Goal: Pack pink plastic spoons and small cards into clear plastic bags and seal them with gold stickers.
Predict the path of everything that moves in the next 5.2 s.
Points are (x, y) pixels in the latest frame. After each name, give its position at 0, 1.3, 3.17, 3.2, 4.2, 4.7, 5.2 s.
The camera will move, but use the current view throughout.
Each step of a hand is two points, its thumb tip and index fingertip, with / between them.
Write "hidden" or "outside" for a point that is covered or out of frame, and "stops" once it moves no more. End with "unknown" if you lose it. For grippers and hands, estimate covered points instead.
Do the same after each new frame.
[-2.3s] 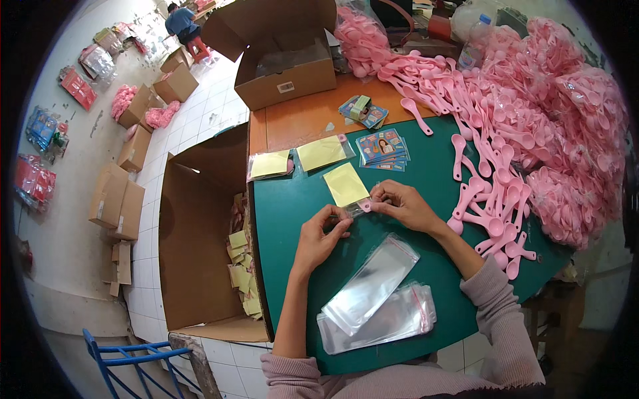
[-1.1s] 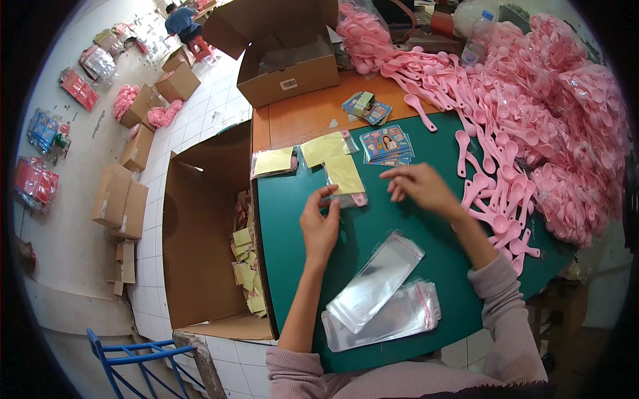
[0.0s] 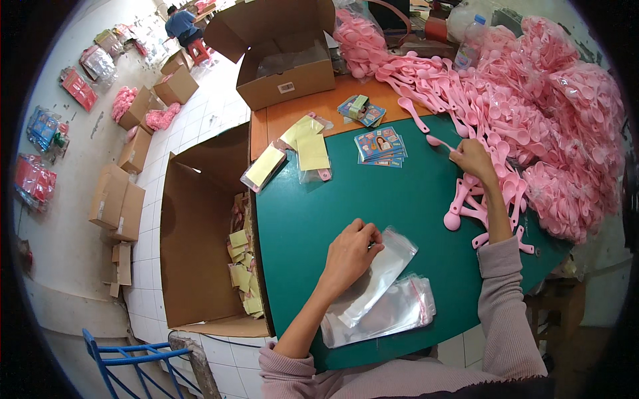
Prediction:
pink plastic spoon: (443, 145) (383, 214) (346, 234) (348, 234) (374, 187) hidden hidden
clear plastic bag: (379, 274) (359, 249) (358, 224) (358, 224) (380, 179) (360, 192) (360, 191)
blue picture card with yellow back: (378, 143) (378, 143) (380, 195) (379, 199) (366, 175) (356, 183) (358, 183)
left hand: (381, 247)/(373, 237) (370, 215)/(371, 204) (359, 193)/(366, 204) (363, 197)/(368, 208) (353, 200)/(342, 175) (358, 223)/(351, 205) (354, 216)/(334, 198)
right hand: (455, 160)/(461, 156) (389, 185)/(393, 179) (390, 188)/(387, 183) (388, 195)/(385, 190) (388, 171)/(390, 169) (384, 233)/(378, 223) (379, 238)/(374, 228)

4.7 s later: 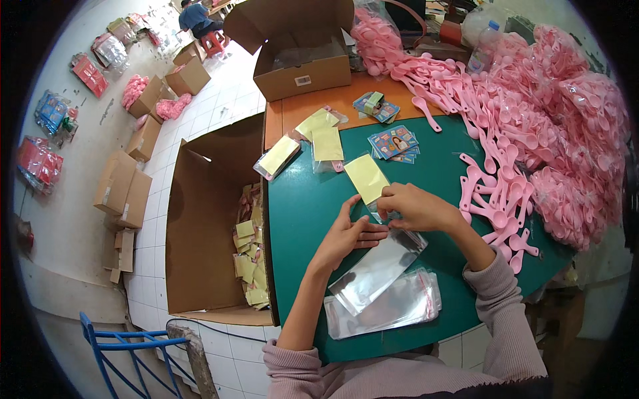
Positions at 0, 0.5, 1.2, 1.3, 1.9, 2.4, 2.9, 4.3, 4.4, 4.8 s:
left hand: (367, 216)/(360, 199) (363, 210)/(343, 192) (367, 219)/(342, 192) (369, 218)/(346, 193) (361, 210)/(359, 196) (361, 210)/(358, 197) (352, 210)/(355, 205) (381, 237)/(376, 214) (386, 239)/(382, 211) (381, 234)/(385, 223)
right hand: (392, 228)/(387, 217) (386, 232)/(382, 222) (391, 238)/(391, 232) (426, 198)/(426, 193) (393, 239)/(389, 208) (406, 220)/(399, 208) (395, 213)/(394, 179) (388, 216)/(389, 205) (389, 213)/(390, 202) (385, 219)/(386, 211)

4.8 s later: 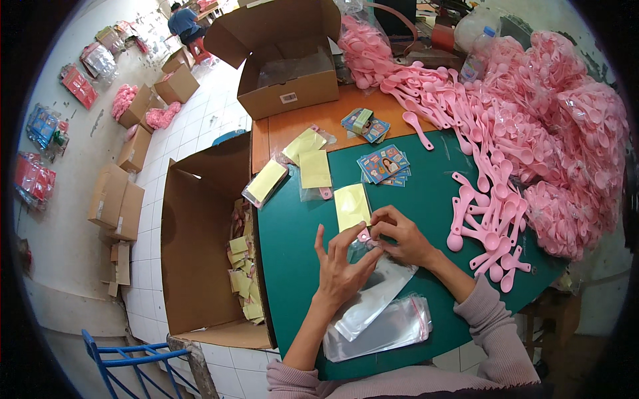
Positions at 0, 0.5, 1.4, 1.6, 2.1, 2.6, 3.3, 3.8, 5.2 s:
pink plastic spoon: (363, 234) (368, 230) (367, 231) (351, 224) (306, 178) stops
clear plastic bag: (353, 212) (357, 211) (356, 210) (342, 203) (299, 162) stops
blue picture card with yellow back: (352, 206) (356, 205) (354, 205) (340, 198) (298, 157) stops
pink plastic spoon: (417, 130) (417, 130) (417, 130) (417, 130) (417, 129) (435, 161) (412, 250) (395, 261) (348, 256)
clear plastic bag: (375, 297) (375, 297) (375, 297) (375, 297) (375, 297) (381, 290) (368, 287) (370, 290) (361, 246)
blue picture card with yellow back: (383, 164) (383, 164) (383, 164) (383, 164) (383, 164) (383, 164) (383, 164) (383, 164) (402, 186)
left hand: (372, 259)/(375, 251) (358, 247)/(350, 241) (350, 238)/(347, 227) (334, 227)/(330, 209) (315, 191)/(300, 177) (377, 269)/(377, 259) (365, 268)/(359, 259) (375, 265)/(377, 253) (364, 211)/(373, 220)
right hand: (376, 243)/(376, 236) (379, 236)/(382, 233) (380, 224)/(374, 213) (379, 222)/(371, 209) (404, 160)/(403, 151) (451, 177)/(444, 167) (431, 232)/(426, 228) (416, 237)/(420, 229) (417, 185)/(422, 180)

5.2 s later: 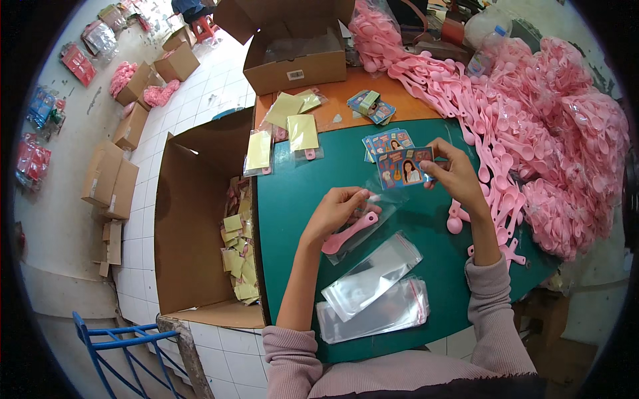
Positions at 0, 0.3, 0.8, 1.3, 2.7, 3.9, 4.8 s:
pink plastic spoon: (348, 233) (352, 239) (381, 216) (381, 209) hidden (382, 210) (378, 214)
clear plastic bag: (361, 224) (365, 227) (386, 207) (373, 191) (366, 199) stops
blue picture card with yellow back: (404, 168) (390, 209) (383, 201) (372, 179) (366, 190) (369, 187) (366, 192)
left hand: (365, 190)/(373, 200) (375, 202)/(380, 204) (360, 223)/(363, 197) (359, 209)/(351, 194) (359, 233)/(374, 221) (363, 222)/(360, 214) (365, 233)/(357, 217)
right hand: (420, 167)/(425, 163) (403, 201)/(412, 197) (404, 202)/(414, 197) (387, 220)/(386, 203) (481, 171)/(483, 147) (385, 220)/(386, 211) (391, 223)/(391, 215)

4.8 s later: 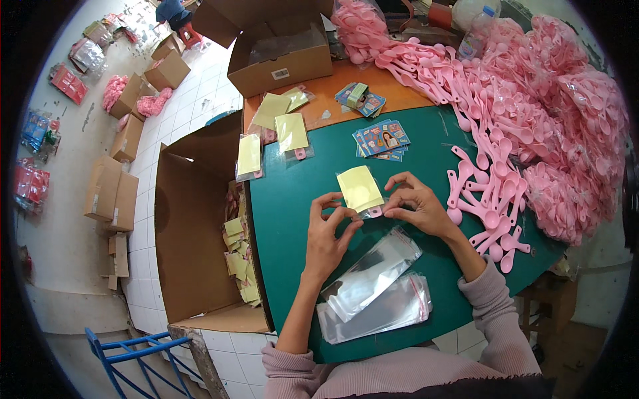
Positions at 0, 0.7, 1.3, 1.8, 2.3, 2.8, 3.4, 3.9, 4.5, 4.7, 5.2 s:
pink plastic spoon: (373, 210) (372, 211) (277, 218) stops
clear plastic bag: (361, 194) (358, 193) (279, 195) stops
blue picture card with yellow back: (359, 189) (356, 188) (278, 191) stops
pink plastic spoon: (460, 183) (460, 183) (458, 187) (414, 213) (413, 217) (415, 204) (393, 219) (395, 219) (352, 236) stops
clear plastic bag: (373, 274) (373, 274) (373, 274) (381, 270) (379, 267) (368, 261) (366, 261) (368, 254) (363, 213) (361, 214) (365, 219)
blue picture card with yellow back: (383, 137) (383, 137) (383, 137) (383, 137) (383, 137) (383, 137) (383, 137) (383, 137) (383, 135) (387, 136) (397, 170)
left hand: (363, 230)/(353, 214) (355, 219)/(348, 217) (371, 237)/(358, 217) (380, 243)/(376, 236) (381, 247)/(374, 238) (372, 238)/(364, 226) (374, 233)/(373, 227) (373, 233)/(378, 235) (351, 192)/(363, 195) (351, 192)/(365, 197) (359, 194)/(369, 201)
right hand: (388, 218)/(388, 210) (383, 203)/(383, 199) (459, 197)/(454, 188) (426, 188)/(419, 191) (416, 194)/(412, 191) (428, 181)/(426, 178) (407, 197)/(409, 186) (410, 197)/(417, 184) (392, 129)/(397, 121) (398, 134)/(408, 121) (406, 173)/(402, 160)

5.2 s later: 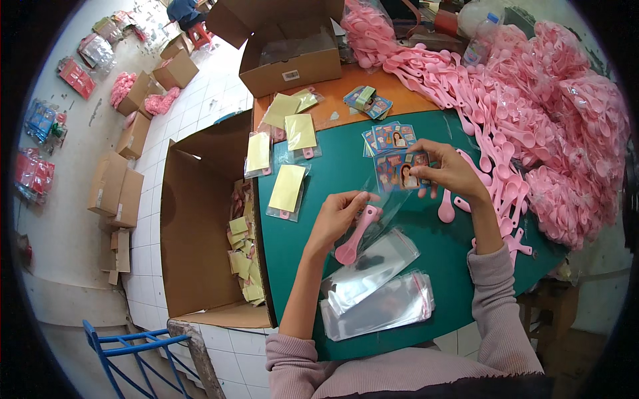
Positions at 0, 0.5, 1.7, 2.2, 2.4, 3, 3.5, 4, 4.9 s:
pink plastic spoon: (356, 235) (354, 237) (355, 244) (378, 232) (370, 236) (371, 235) (383, 222) (372, 203) hidden
clear plastic bag: (370, 216) (367, 217) (369, 234) (381, 219) (374, 222) (373, 222) (373, 201) (363, 188) (359, 185)
blue picture card with yellow back: (401, 171) (401, 175) (386, 220) (380, 212) (370, 216) (369, 217) (370, 192) (360, 177) (358, 176)
left hand: (364, 193)/(373, 201) (365, 196)/(371, 204) (378, 207)/(381, 209) (383, 356)/(360, 351) outside outside (360, 196)/(377, 198) (367, 224)/(365, 209) (350, 220)/(338, 201)
right hand: (411, 173)/(407, 161) (412, 175)/(405, 161) (393, 210)/(396, 201) (395, 209)/(409, 200) (387, 211)/(399, 202) (391, 210)/(390, 202) (383, 222)/(370, 194) (380, 178)/(380, 156) (365, 237)/(363, 228)

